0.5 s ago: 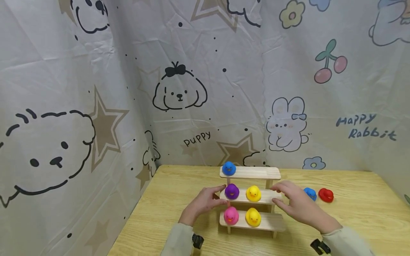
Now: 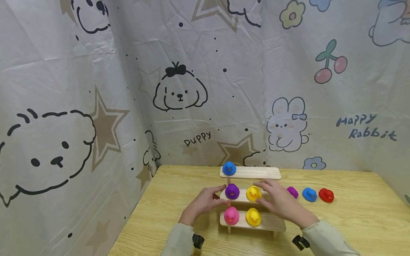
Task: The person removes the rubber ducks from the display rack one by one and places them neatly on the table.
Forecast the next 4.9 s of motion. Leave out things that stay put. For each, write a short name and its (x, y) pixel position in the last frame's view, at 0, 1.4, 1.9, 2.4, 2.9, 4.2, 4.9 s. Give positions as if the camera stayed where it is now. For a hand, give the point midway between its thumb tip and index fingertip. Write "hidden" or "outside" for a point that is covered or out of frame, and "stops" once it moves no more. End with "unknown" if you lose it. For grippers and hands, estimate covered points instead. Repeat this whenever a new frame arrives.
yellow rubber duck: (254, 193) (269, 195) (290, 195) (308, 198) (319, 205) (318, 209) (316, 210)
right hand: (253, 191) (264, 193) (285, 193) (302, 195) (313, 204) (313, 208) (312, 207)

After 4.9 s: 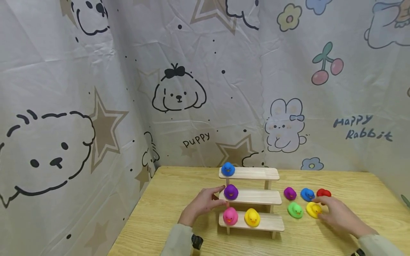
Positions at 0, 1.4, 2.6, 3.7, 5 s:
yellow rubber duck: (252, 218) (252, 218) (252, 218) (274, 216) (324, 206)
right hand: (310, 207) (267, 214) (249, 219) (271, 217) (316, 206)

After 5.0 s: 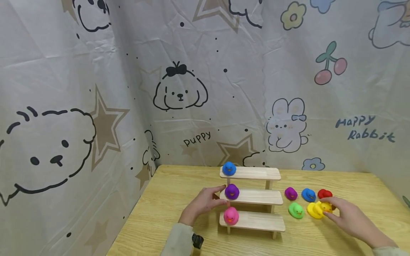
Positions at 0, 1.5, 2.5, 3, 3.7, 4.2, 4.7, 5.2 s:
yellow rubber duck: (325, 207) (334, 210) stops
right hand: (317, 207) (328, 208) (326, 204) (312, 197) (285, 185) (260, 178) (243, 172) (233, 168)

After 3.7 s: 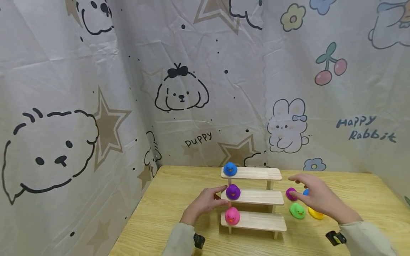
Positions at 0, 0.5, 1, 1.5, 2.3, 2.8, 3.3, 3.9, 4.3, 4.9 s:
blue rubber duck: (230, 169) (230, 169) (230, 169) (230, 169) (230, 168) (243, 171) (270, 173) (298, 181) (306, 193) (306, 213)
right hand: (286, 185) (261, 178) (244, 172) (234, 168) (228, 167) (240, 169) (267, 173) (295, 180) (300, 192) (301, 212)

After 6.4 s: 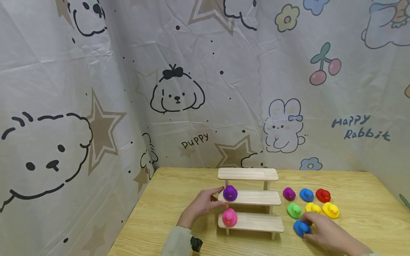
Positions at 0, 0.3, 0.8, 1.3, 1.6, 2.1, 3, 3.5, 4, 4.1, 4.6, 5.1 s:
purple rubber duck: (230, 193) (230, 193) (230, 193) (230, 193) (230, 193) (230, 193) (230, 193) (230, 194) (230, 193) (230, 193) (242, 195) (264, 194)
right hand: (297, 228) (297, 227) (294, 221) (273, 212) (264, 207) (249, 201) (230, 194) (228, 193) (228, 193) (228, 193) (241, 194) (262, 193)

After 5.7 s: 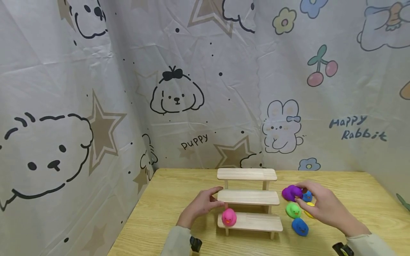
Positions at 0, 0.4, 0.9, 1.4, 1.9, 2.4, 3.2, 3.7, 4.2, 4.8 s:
purple rubber duck: (294, 193) (309, 202) (317, 213) (320, 224) stops
right hand: (292, 193) (306, 202) (312, 212) (316, 223) (317, 227) (317, 226) (309, 222) (283, 223) (255, 221) (232, 217)

